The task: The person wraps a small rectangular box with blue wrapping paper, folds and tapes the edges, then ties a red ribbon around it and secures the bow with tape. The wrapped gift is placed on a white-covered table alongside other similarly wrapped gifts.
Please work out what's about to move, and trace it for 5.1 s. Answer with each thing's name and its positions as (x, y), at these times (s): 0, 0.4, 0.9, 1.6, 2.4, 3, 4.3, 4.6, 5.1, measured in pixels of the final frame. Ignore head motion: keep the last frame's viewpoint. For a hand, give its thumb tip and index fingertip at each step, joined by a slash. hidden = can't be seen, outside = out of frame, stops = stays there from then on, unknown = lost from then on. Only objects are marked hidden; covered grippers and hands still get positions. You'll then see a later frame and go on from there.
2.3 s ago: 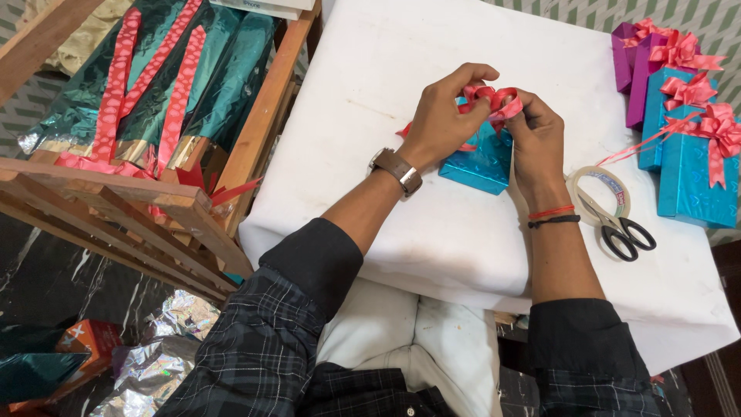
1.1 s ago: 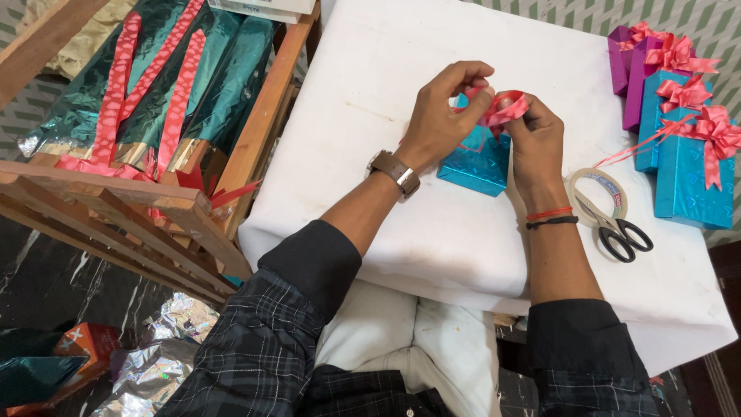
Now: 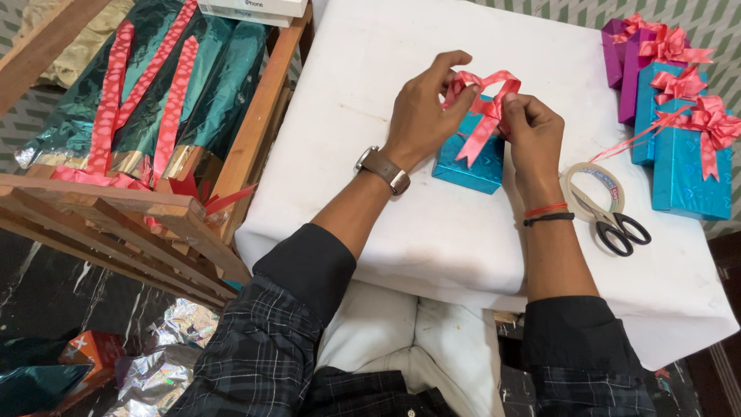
red ribbon pull bow: (486, 97) (478, 92) (485, 132) (462, 101) (453, 74) (416, 48) (443, 54) (446, 54) (439, 63)
left hand: (476, 90)/(468, 60) (452, 61)/(454, 56) (450, 84)/(460, 48) (462, 96)/(466, 92) (450, 87)/(457, 87) (428, 73)/(433, 71) (439, 72)/(438, 74) (443, 76)/(440, 78) (454, 82)/(460, 83)
right hand: (510, 95)/(498, 107) (505, 100)/(495, 113) (503, 105)/(491, 119) (480, 119)/(475, 133) (507, 97)/(483, 110) (536, 86)/(526, 88) (554, 89)/(494, 88) (560, 90)/(481, 99) (562, 88)/(490, 113)

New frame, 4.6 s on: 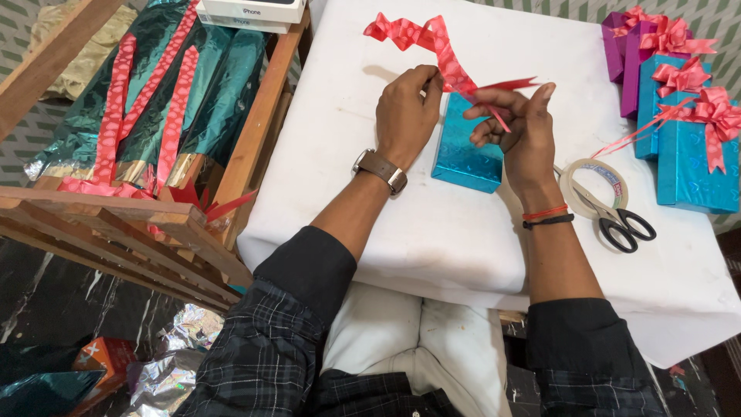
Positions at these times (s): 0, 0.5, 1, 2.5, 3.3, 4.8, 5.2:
red ribbon pull bow: (442, 56) (435, 64) (458, 96) (480, 83) (473, 71) (450, 67) (445, 66)
left hand: (440, 78)/(438, 79) (451, 83)/(458, 83) (455, 71)/(464, 64) (469, 85)/(471, 110) (468, 97)/(473, 99) (436, 70)/(440, 76) (419, 67)/(425, 70)
right hand: (557, 88)/(479, 99) (560, 85)/(488, 112) (490, 100)/(474, 119) (504, 96)/(484, 115) (505, 100)/(483, 120) (477, 113)/(477, 118) (474, 117)/(474, 118)

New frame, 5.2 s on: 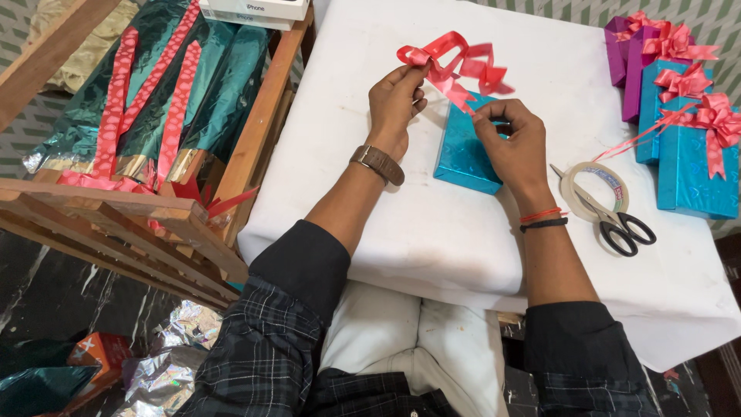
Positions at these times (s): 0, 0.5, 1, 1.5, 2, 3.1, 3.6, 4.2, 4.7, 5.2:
red ribbon pull bow: (449, 65) (449, 66) (456, 62) (455, 65) (408, 45) (342, 41) (333, 41) (329, 39) (340, 29) (346, 25)
left hand: (424, 66)/(429, 69) (428, 63)/(431, 69) (437, 68)/(444, 81) (447, 75)/(445, 83) (414, 59)/(418, 72) (353, 48)/(362, 58) (340, 46)/(350, 47) (335, 45)/(342, 41) (349, 36)/(355, 42) (353, 35)/(354, 38)
right hand: (478, 116)/(478, 118) (451, 142)/(454, 136) (444, 153)/(444, 149) (451, 160)/(451, 153) (441, 163)/(442, 159) (479, 140)/(479, 142) (487, 138)/(489, 139) (501, 133)/(505, 135) (503, 133)/(509, 136) (516, 129)/(524, 127)

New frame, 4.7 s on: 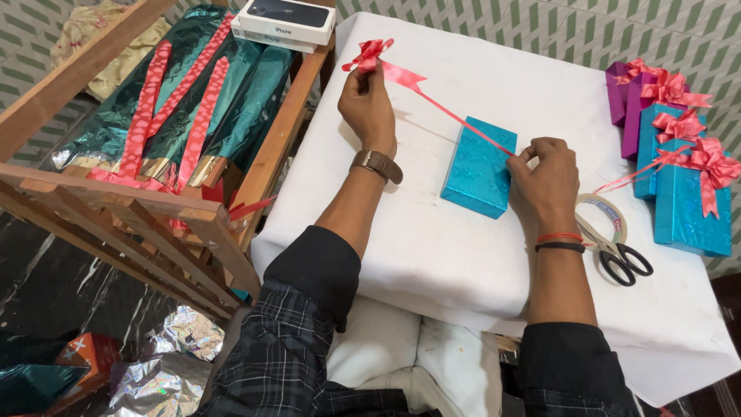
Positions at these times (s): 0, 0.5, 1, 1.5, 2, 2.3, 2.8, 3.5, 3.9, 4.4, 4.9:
red ribbon pull bow: (369, 56) (374, 53) (498, 109) (478, 95) (476, 91) (496, 109) (506, 123) (504, 123) (498, 114) (497, 125) (521, 123)
left hand: (376, 63)/(382, 69) (381, 62)/(381, 65) (484, 123)/(486, 114) (474, 105)/(481, 103) (471, 100)/(482, 94) (491, 122)/(500, 117) (499, 139)/(505, 124) (492, 134)/(503, 126) (490, 126)/(496, 124) (493, 136)/(499, 132) (503, 141)/(508, 138)
right hand: (514, 161)/(520, 163) (527, 158)/(534, 156) (497, 143)/(527, 110) (482, 148)/(515, 116) (483, 157)/(495, 131) (478, 149)/(497, 134) (491, 150)/(497, 130) (485, 152)/(489, 136) (489, 159)/(486, 138) (495, 147)/(511, 118) (524, 128)/(524, 118)

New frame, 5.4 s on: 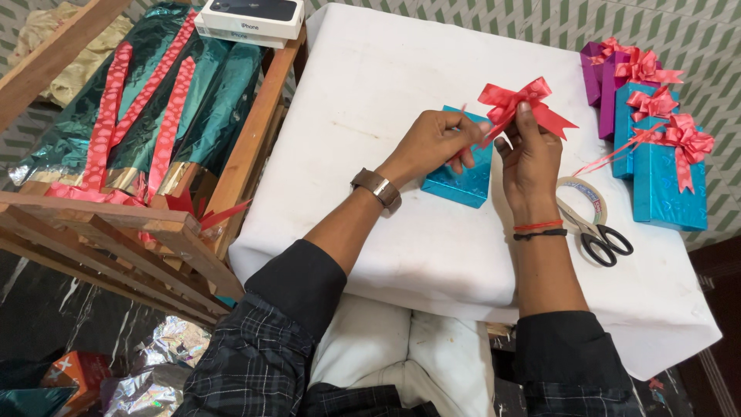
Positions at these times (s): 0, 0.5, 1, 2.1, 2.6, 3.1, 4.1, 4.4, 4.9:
red ribbon pull bow: (516, 104) (482, 112) (456, 89) (428, 84) (453, 101) (466, 134) (467, 142) (468, 148) (475, 151)
left hand: (486, 129)/(479, 148) (469, 117)/(473, 106) (443, 93)/(442, 86) (415, 89)/(419, 87) (438, 105)/(435, 81) (454, 138)/(453, 117) (458, 147)/(465, 140) (460, 148)/(464, 143) (465, 138)/(469, 137)
right hand: (527, 103)/(514, 109) (488, 117)/(477, 116) (488, 119)/(482, 126) (645, 133)/(600, 103) (580, 100)/(594, 83) (471, 140)/(486, 119) (473, 141)/(482, 131) (504, 125)/(522, 114) (574, 209)/(586, 199)

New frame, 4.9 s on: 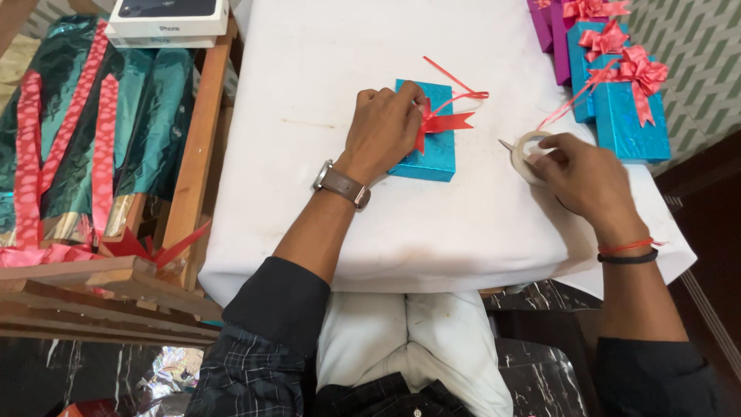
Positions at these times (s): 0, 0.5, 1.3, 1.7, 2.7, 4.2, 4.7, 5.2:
roll of clear tape: (537, 156) (536, 155) (522, 159) (522, 159) (474, 107) (459, 145) stops
black-handled scissors: (542, 169) (542, 169) (527, 174) (558, 151) (464, 152) (540, 174) (531, 154) (512, 152)
right hand: (538, 161)/(548, 148) (522, 166)/(535, 160) (528, 175)/(522, 158) (559, 155)/(533, 141) (469, 143)/(478, 130) (556, 128)/(527, 136) (527, 152)/(517, 136) (504, 165)/(501, 136)

